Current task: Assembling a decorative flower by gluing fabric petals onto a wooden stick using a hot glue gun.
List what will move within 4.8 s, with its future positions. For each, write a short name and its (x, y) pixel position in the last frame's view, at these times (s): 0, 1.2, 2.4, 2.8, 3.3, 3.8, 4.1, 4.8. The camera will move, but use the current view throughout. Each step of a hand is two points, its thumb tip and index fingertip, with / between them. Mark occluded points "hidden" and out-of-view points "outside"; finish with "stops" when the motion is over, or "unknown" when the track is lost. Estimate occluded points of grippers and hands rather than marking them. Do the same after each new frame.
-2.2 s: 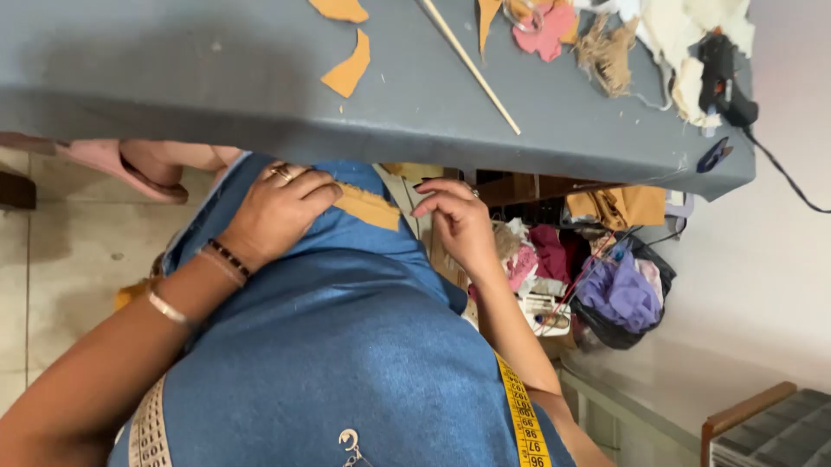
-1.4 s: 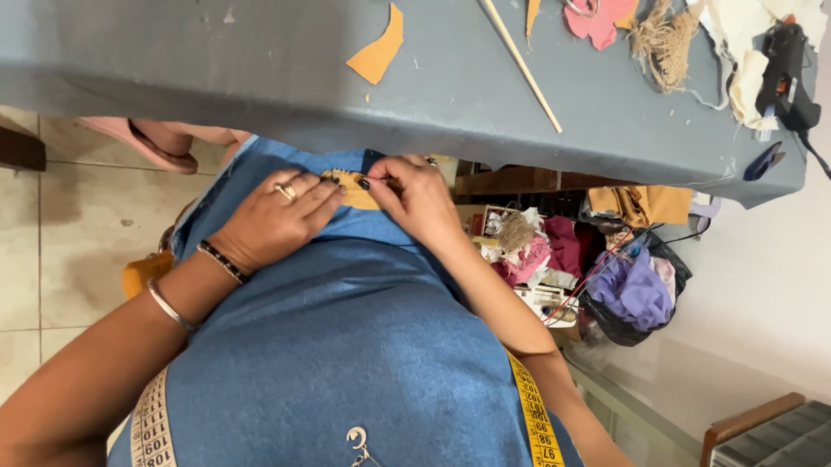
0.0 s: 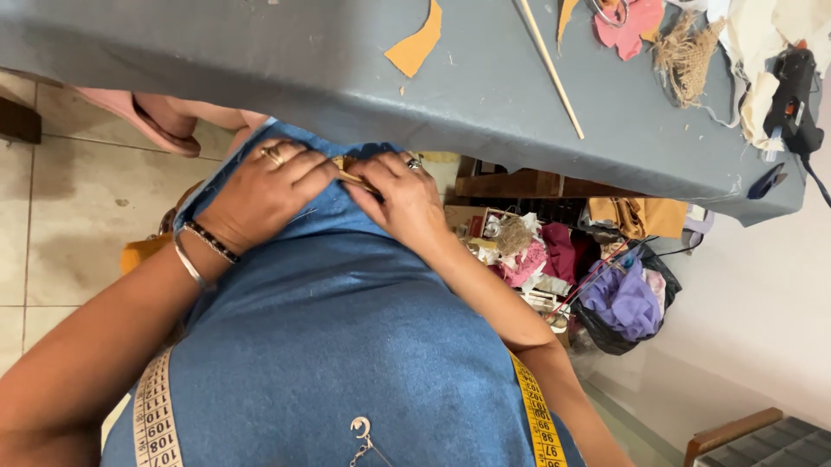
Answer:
long orange fabric strip: (347, 173) (363, 169) (339, 165) (321, 157) (341, 200) (364, 225) (367, 213) (347, 193)
left hand: (327, 180)/(336, 163) (334, 164)/(329, 157) (295, 162)/(298, 156) (292, 156)/(296, 146) (303, 204)/(325, 196) (328, 238)/(341, 212) (316, 205)/(321, 188) (331, 187)/(330, 173)
right hand: (347, 187)/(349, 172) (396, 173)/(396, 176) (395, 185)/(372, 178) (348, 180)/(349, 161) (391, 202)/(381, 196) (402, 228)/(399, 218) (418, 237)/(415, 221) (364, 183)/(361, 176)

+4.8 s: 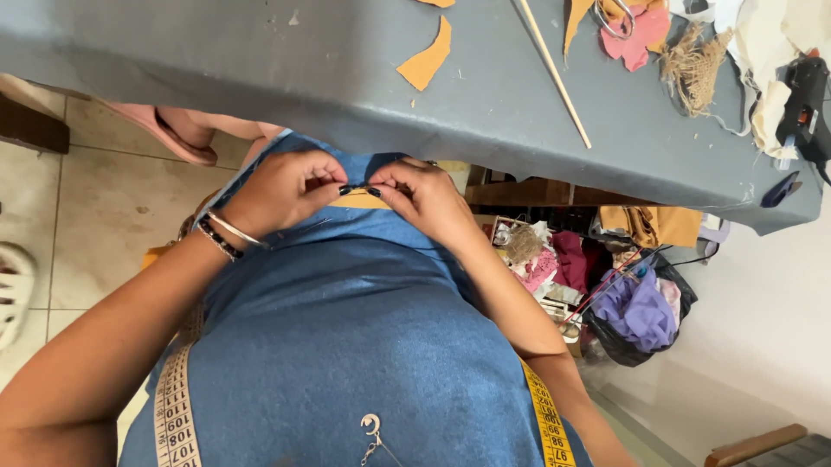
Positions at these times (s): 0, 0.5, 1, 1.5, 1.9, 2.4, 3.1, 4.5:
long orange fabric strip: (358, 200) (353, 201) (360, 199) (363, 202) (361, 200) (374, 223) (393, 242) (379, 89)
left hand: (342, 195)/(342, 181) (334, 211)/(336, 197) (343, 200)/(343, 191) (345, 200)/(344, 191) (333, 199)/(332, 186) (369, 230)/(373, 212) (384, 254)/(381, 217) (304, 61)/(302, 41)
right hand: (374, 191)/(372, 184) (372, 186)/(370, 181) (373, 195)/(371, 180) (374, 196)/(369, 187) (382, 194)/(378, 186) (405, 221)/(385, 200) (401, 219)/(398, 209) (449, 81)/(441, 77)

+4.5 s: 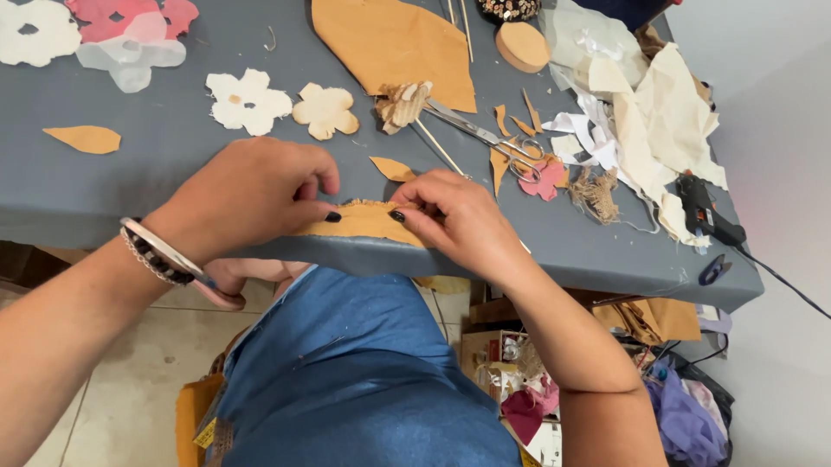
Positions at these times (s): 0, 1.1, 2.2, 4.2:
long orange fabric strip: (364, 221) (368, 230) (357, 215) (670, 194)
black hot glue gun: (702, 210) (702, 210) (702, 210) (790, 221)
left hand: (319, 211)/(318, 200) (290, 233)/(340, 217) (255, 277)/(315, 197) (641, 186)/(659, 181)
right hand: (404, 211)/(399, 209) (440, 234)/(408, 225) (440, 216)/(410, 214) (788, 236)/(797, 210)

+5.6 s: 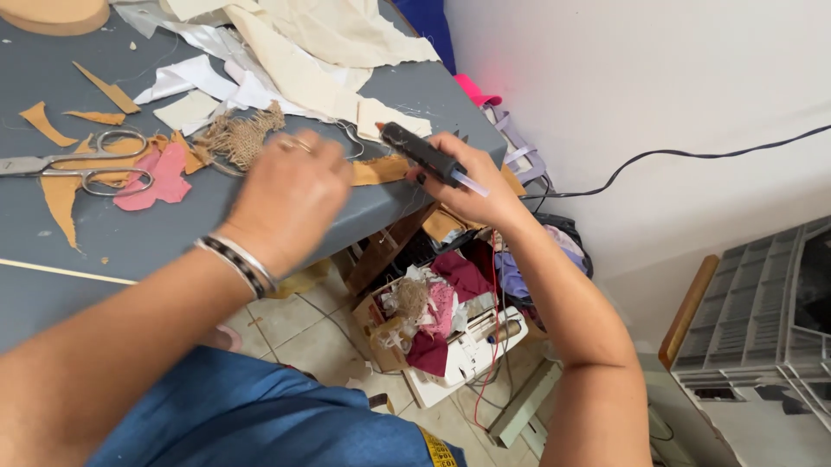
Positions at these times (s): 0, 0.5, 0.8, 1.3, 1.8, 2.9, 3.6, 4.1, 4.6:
long orange fabric strip: (366, 171) (314, 192) (310, 188) (307, 177) (295, 179) (348, 169) (331, 169) (355, 167) (306, 188)
black hot glue gun: (422, 153) (378, 133) (383, 131) (364, 120) (443, 155) (454, 156) (431, 156) (414, 140) (368, 168)
left hand: (339, 184)/(340, 181) (369, 226)/(372, 192) (362, 216)/(370, 187) (363, 226)/(372, 186) (353, 249)/(365, 187) (340, 247)/(346, 196) (340, 247)/(351, 191) (366, 238)/(365, 193) (303, 243)/(285, 217)
right hand: (423, 178)/(420, 160) (389, 162)/(389, 136) (382, 170)/(386, 144) (379, 139)/(379, 125) (434, 178)/(435, 167) (442, 173)/(455, 169) (418, 174)/(441, 161) (418, 165)/(426, 149) (376, 189)/(382, 173)

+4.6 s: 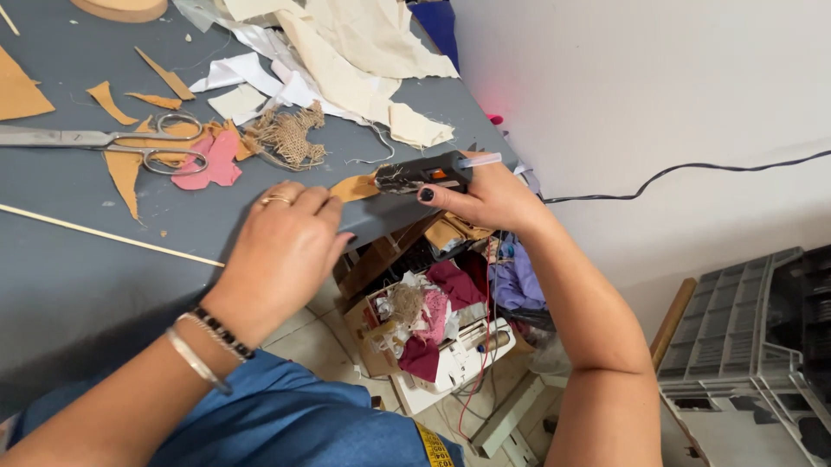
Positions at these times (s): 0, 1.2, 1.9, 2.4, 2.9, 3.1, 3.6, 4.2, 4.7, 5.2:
long orange fabric strip: (351, 188) (347, 184) (355, 184) (344, 185) (289, 212) (259, 224) (152, 279) (40, 338) outside outside
black hot glue gun: (423, 174) (453, 156) (421, 169) (469, 149) (412, 124) (415, 128) (425, 139) stops
left hand: (343, 239)/(329, 213) (303, 183)/(290, 207) (339, 172)/(326, 189) (321, 179)/(314, 192) (257, 218)/(259, 224) (224, 230)/(232, 228) (115, 277)/(142, 259) outside outside outside
right hand: (421, 194)/(422, 180) (445, 172)/(449, 177) (414, 182)/(417, 172) (460, 157)/(464, 157) (453, 138)/(410, 99) (395, 138)/(366, 128) (224, 228)/(220, 235) (204, 272)/(176, 259) (165, 283)/(137, 286) (150, 299)/(109, 300)

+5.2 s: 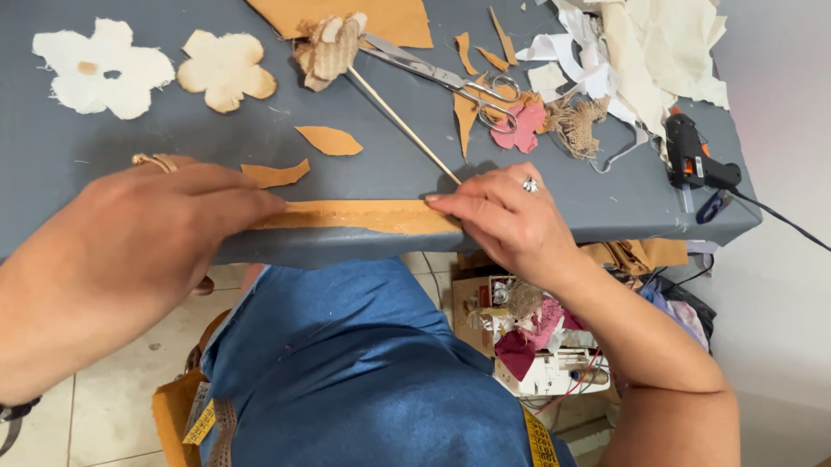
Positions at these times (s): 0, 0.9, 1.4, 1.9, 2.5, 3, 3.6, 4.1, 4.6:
long orange fabric strip: (340, 214) (321, 229) (325, 230) (310, 224) (333, 227) (240, 251) (236, 231) (374, 222) (342, 246)
left hand: (170, 251)/(277, 202) (209, 254)/(253, 225) (214, 280)/(261, 230) (191, 264)/(233, 212) (47, 333)/(39, 311) (225, 277)/(183, 275) (204, 229)/(183, 189) (173, 247)/(206, 232) (197, 313)/(203, 297)
right hand: (455, 208)/(436, 198) (474, 226)/(423, 219) (455, 247)/(427, 224) (350, 325)/(346, 222) (399, 295)/(403, 221) (298, 244)/(259, 233) (275, 231)/(252, 203) (289, 234)/(248, 227) (285, 289)/(245, 268)

